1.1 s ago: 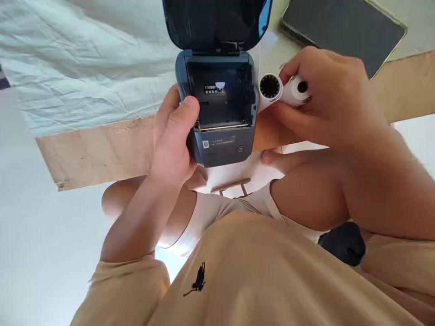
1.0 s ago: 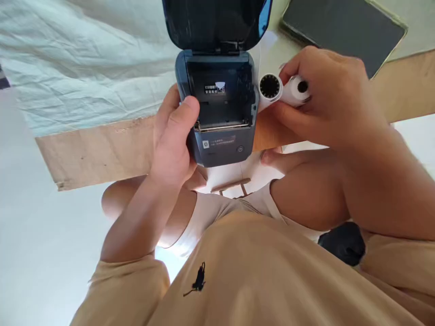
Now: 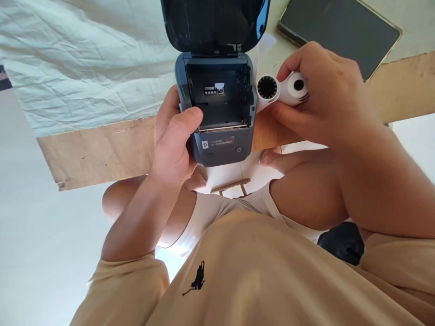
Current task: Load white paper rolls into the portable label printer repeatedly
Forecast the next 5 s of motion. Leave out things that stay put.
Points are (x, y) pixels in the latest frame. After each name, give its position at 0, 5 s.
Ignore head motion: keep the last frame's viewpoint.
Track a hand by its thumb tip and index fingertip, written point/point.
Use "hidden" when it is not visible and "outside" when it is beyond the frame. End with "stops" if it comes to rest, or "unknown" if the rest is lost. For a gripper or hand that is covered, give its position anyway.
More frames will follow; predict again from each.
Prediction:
dark portable label printer: (216, 105) (222, 115)
left hand: (220, 97)/(209, 93) (237, 140)/(198, 85)
right hand: (270, 108)/(271, 85) (252, 120)/(300, 141)

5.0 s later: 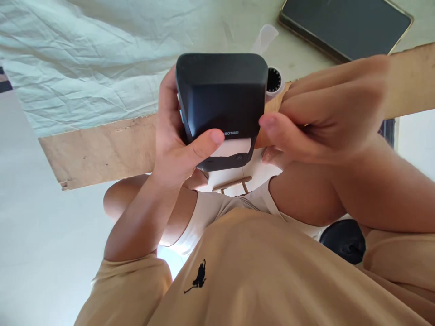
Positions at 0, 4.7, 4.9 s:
thin white paper roll with wide black core: (273, 83) (273, 83) (274, 92)
right hand: (253, 116)/(303, 137) (269, 94)/(269, 64) (268, 114)/(258, 78)

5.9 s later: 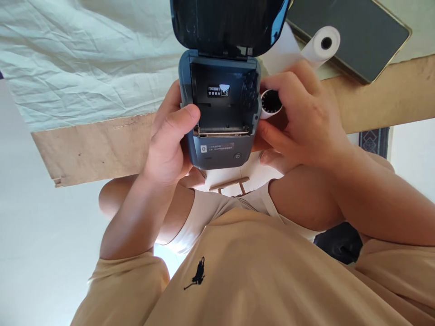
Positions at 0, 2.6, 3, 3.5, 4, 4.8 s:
thin white paper roll with wide black core: (269, 103) (226, 104) (215, 116) (224, 115) hidden hidden
left hand: (239, 95)/(227, 89) (216, 97)/(213, 92) (231, 131)/(197, 54) (225, 141)/(197, 55) (235, 145)/(198, 65) unknown
right hand: (260, 122)/(249, 95) (248, 100)/(237, 105) (228, 146)/(233, 128) unknown

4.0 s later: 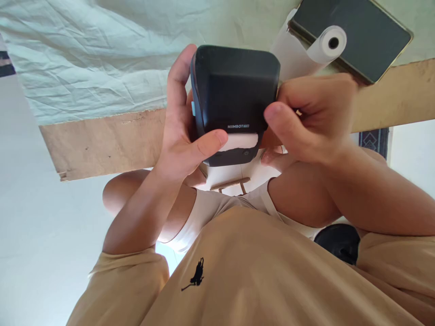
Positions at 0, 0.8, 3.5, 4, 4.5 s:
dark portable label printer: (233, 105) (230, 96) (230, 101) stops
thin white paper roll with wide black core: hidden hidden hidden (287, 88) (278, 87)
left hand: (247, 135)/(211, 59) (163, 24)/(194, 26) (226, 81)/(224, 100) (252, 85)/(217, 95) (247, 81)/(223, 93)
right hand: (251, 102)/(288, 133) (232, 115)/(267, 127) unknown

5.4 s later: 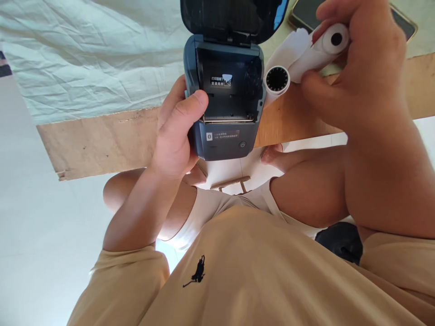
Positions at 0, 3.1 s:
dark portable label printer: (225, 97) (230, 106)
left hand: (232, 80)/(214, 97) (252, 120)/(221, 89)
right hand: (308, 84)/(303, 26) (253, 118)/(293, 140)

